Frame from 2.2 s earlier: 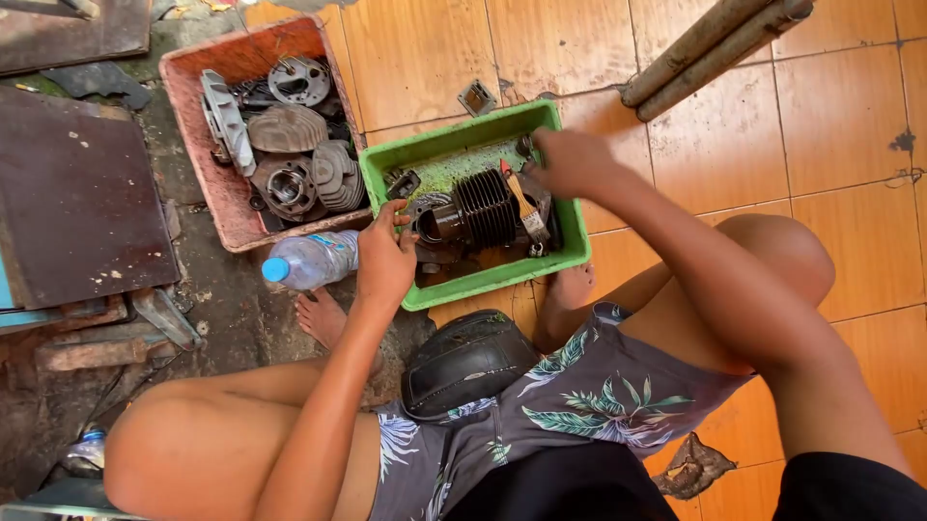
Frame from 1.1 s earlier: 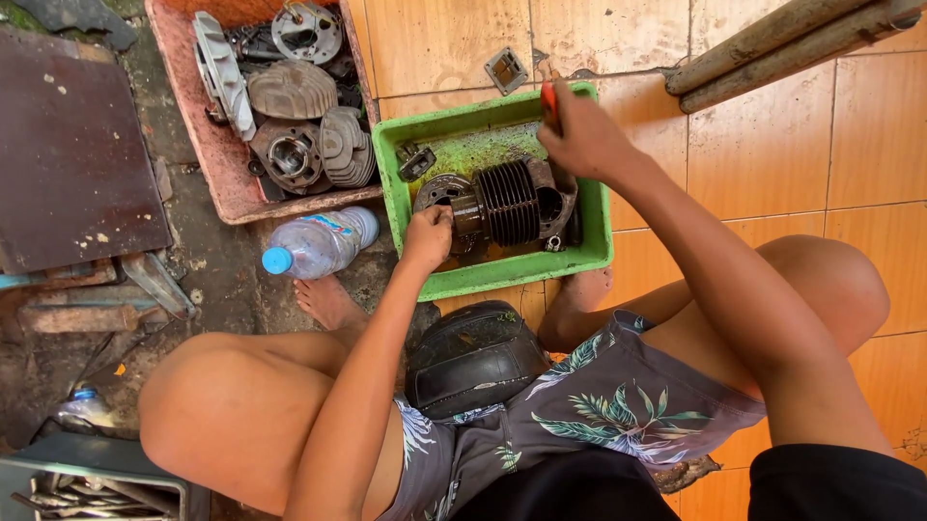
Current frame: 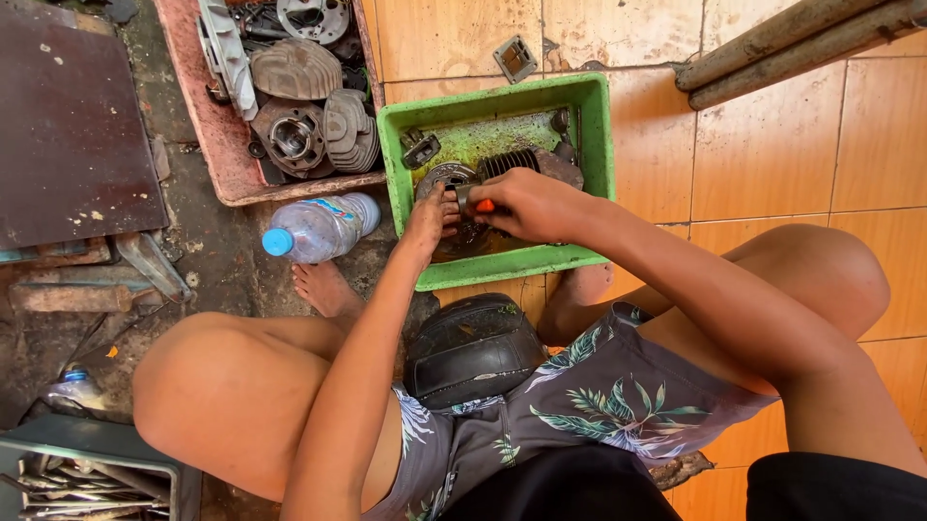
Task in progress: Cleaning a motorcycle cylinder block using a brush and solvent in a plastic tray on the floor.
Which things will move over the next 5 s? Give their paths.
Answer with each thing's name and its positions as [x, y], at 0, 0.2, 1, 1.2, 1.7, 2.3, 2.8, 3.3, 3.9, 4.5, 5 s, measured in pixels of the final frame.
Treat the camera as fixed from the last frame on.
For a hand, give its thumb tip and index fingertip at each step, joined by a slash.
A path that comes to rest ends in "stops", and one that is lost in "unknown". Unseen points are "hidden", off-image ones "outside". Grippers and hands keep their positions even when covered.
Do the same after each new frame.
black finned cylinder block: [501, 179] [503, 177] [501, 187] [503, 190] [504, 178] [500, 171] [502, 182] [502, 167] [504, 179] [511, 202] [508, 196]
orange-handled brush: [477, 204] [476, 218] [480, 249] [482, 259] [478, 220] [500, 210] [480, 194] [478, 204] [470, 194] [476, 175] [476, 143]
left hand: [437, 181]/[457, 193] [437, 178]/[455, 194] [432, 171]/[456, 189] [433, 170]/[455, 188] [436, 169]/[453, 188] [441, 167]/[455, 189] [444, 170]/[455, 191] [442, 164]/[457, 187] [430, 161]/[456, 188] [431, 162]/[450, 180] [432, 165]/[443, 178]
right hand: [484, 221]/[471, 214] [483, 236]/[476, 229] [492, 257]/[473, 263] [503, 269]/[481, 277] [488, 235]/[468, 234] [492, 230]/[482, 210] [477, 215]/[488, 214] [469, 214]/[471, 207] [467, 203]/[468, 201] [474, 196]/[478, 186] [465, 152]/[478, 154]

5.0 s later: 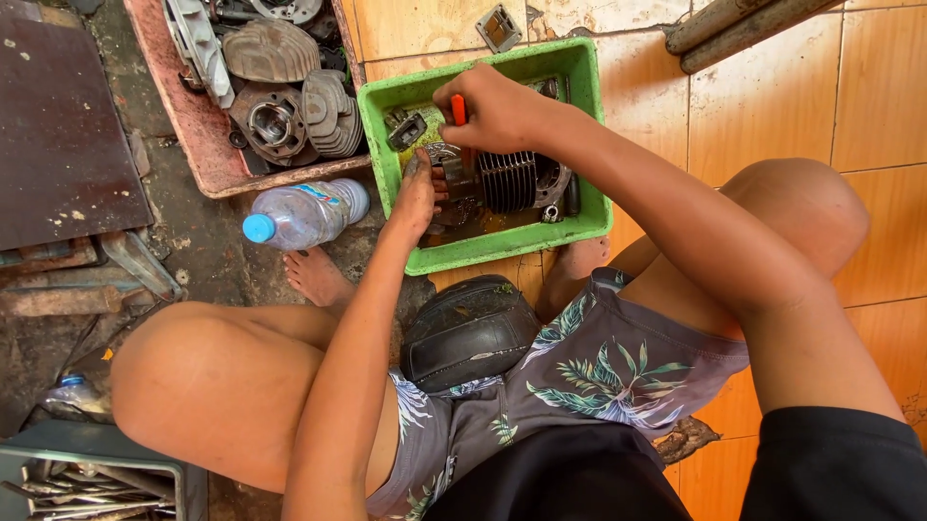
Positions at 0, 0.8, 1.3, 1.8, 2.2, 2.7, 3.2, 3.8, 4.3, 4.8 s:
black finned cylinder block: [498, 178] [496, 180] [498, 181] [493, 170] [480, 171] stops
orange-handled brush: [461, 122] [448, 129] [457, 125] [518, 113] [527, 170] [530, 183] [526, 185] [528, 180] [532, 228] [535, 203]
left hand: [418, 148]/[431, 163] [417, 147]/[428, 160] [410, 147]/[428, 155] [460, 159]/[431, 167] [455, 167]/[428, 177] [446, 174]/[437, 173] stops
right hand: [449, 132]/[464, 134] [438, 145]/[454, 145] [442, 138]/[453, 135] [511, 119]/[516, 116] [525, 186]/[521, 181] [529, 201]/[527, 196] [530, 206]/[524, 199] [540, 196]/[522, 194] [532, 239]/[523, 234] [538, 227]/[531, 220]

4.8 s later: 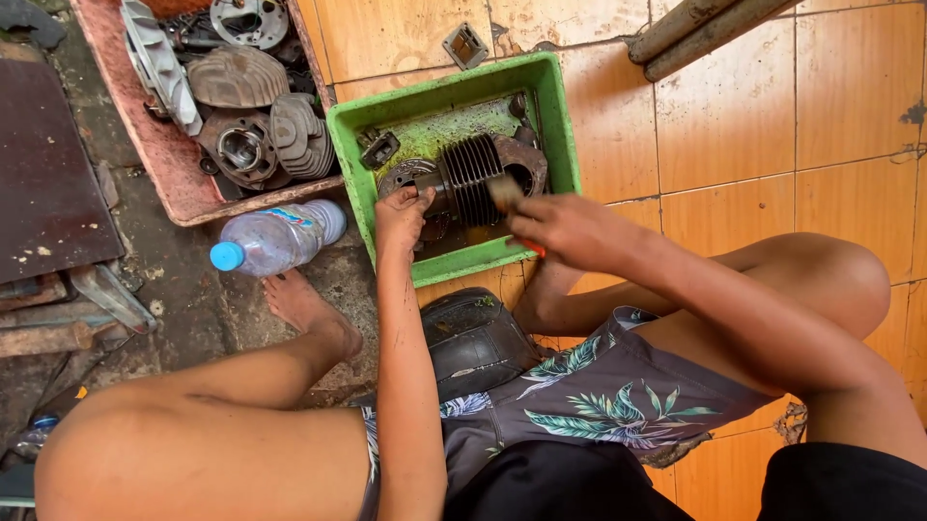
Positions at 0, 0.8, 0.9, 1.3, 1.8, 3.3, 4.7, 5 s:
orange-handled brush: [519, 214] [525, 251] [531, 211] [542, 217] [546, 199] [544, 203] [526, 256] [522, 272]
right hand: [524, 238]/[516, 231] [519, 265]/[516, 256] [525, 223]/[521, 219] [529, 219]/[528, 226] [540, 201]/[538, 205] [535, 206]/[534, 206] [525, 259]/[511, 256] [519, 279]/[512, 273]

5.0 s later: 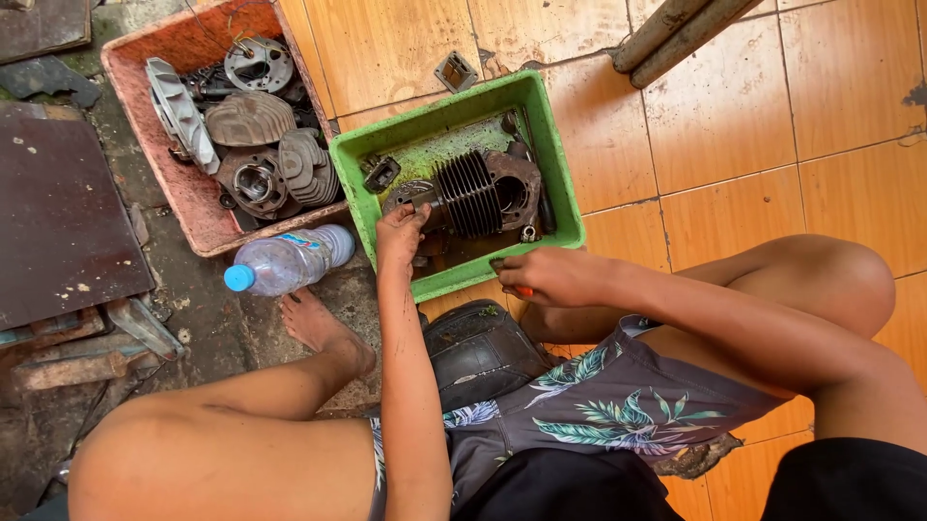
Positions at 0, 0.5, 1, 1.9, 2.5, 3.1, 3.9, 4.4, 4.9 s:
orange-handled brush: [516, 281] [501, 236] [504, 279] [491, 227] [496, 169] [472, 123] [470, 121] [506, 136] [525, 201]
left hand: [429, 204]/[421, 211] [428, 206]/[419, 211] [431, 206]/[422, 213] [428, 203]/[425, 208] [427, 201]/[419, 208] [432, 201]/[412, 208] [429, 199]/[428, 207] [413, 189]/[424, 201] [421, 193]/[418, 200]
right hand: [513, 288]/[506, 283] [524, 265]/[498, 257] [517, 289]/[494, 286] [502, 240]/[482, 239] [486, 178]/[488, 179] [456, 123]/[464, 127] [460, 116]/[470, 111] [493, 139]/[502, 141] [482, 164]/[501, 168]

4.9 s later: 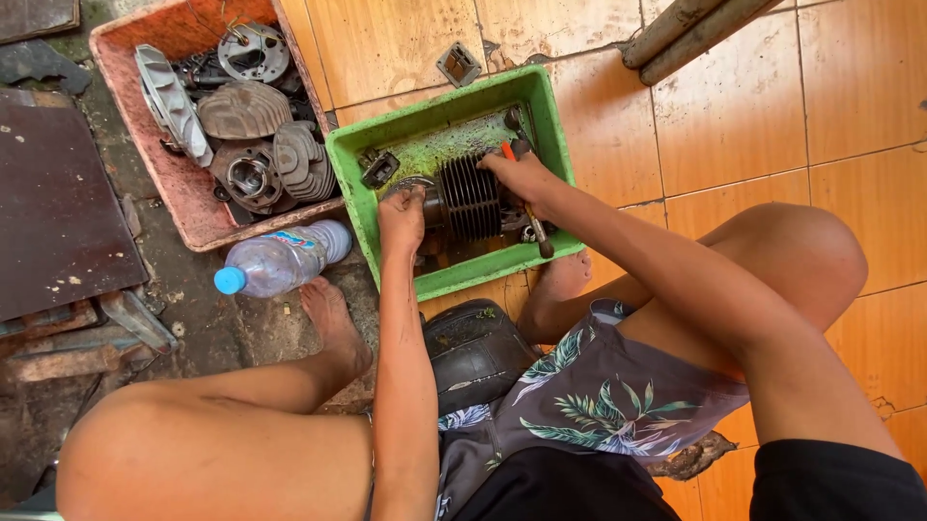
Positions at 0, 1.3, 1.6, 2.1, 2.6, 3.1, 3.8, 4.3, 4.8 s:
orange-handled brush: [526, 200] [501, 202] [478, 247] [490, 267] [495, 227] [504, 246] [512, 215] [508, 233] [502, 211]
left hand: [420, 189]/[416, 196] [424, 215]/[422, 215] [421, 209]/[418, 208] stops
right hand: [483, 161]/[502, 165] [480, 218]/[491, 210] [491, 271]/[483, 253] [496, 270]/[483, 267] [490, 227]/[494, 223] [512, 252]/[513, 252] [518, 222]/[517, 221] [507, 240]/[509, 243] [498, 225]/[499, 225]

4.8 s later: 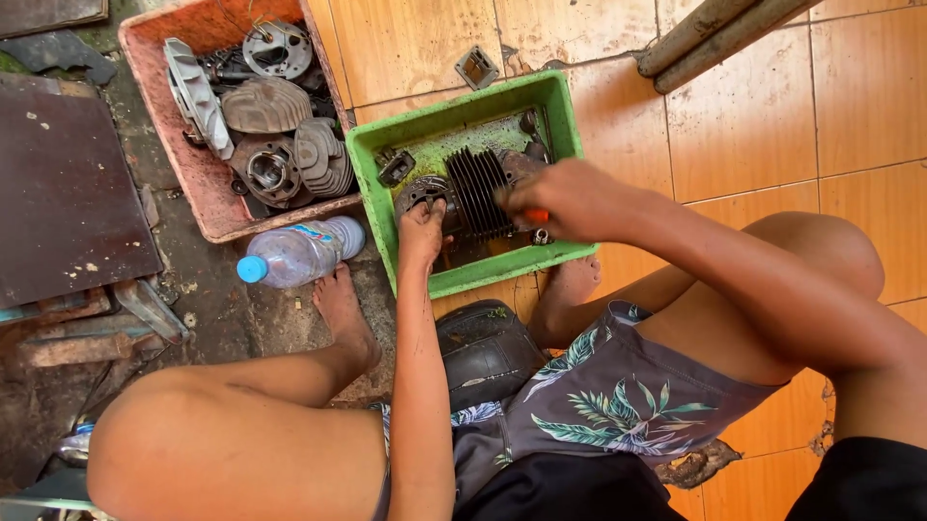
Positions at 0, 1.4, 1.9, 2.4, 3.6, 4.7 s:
black finned cylinder block: [474, 194] [471, 193] [471, 188] [467, 195] [482, 210] [468, 193]
orange-handled brush: [521, 208] [516, 221] [495, 236] [457, 190] [439, 176] [499, 194]
right hand: [518, 222]/[518, 222] [507, 238]/[508, 234] [487, 252]/[493, 251] [444, 212]/[448, 206] [451, 193]/[446, 181] [500, 221]/[506, 209]

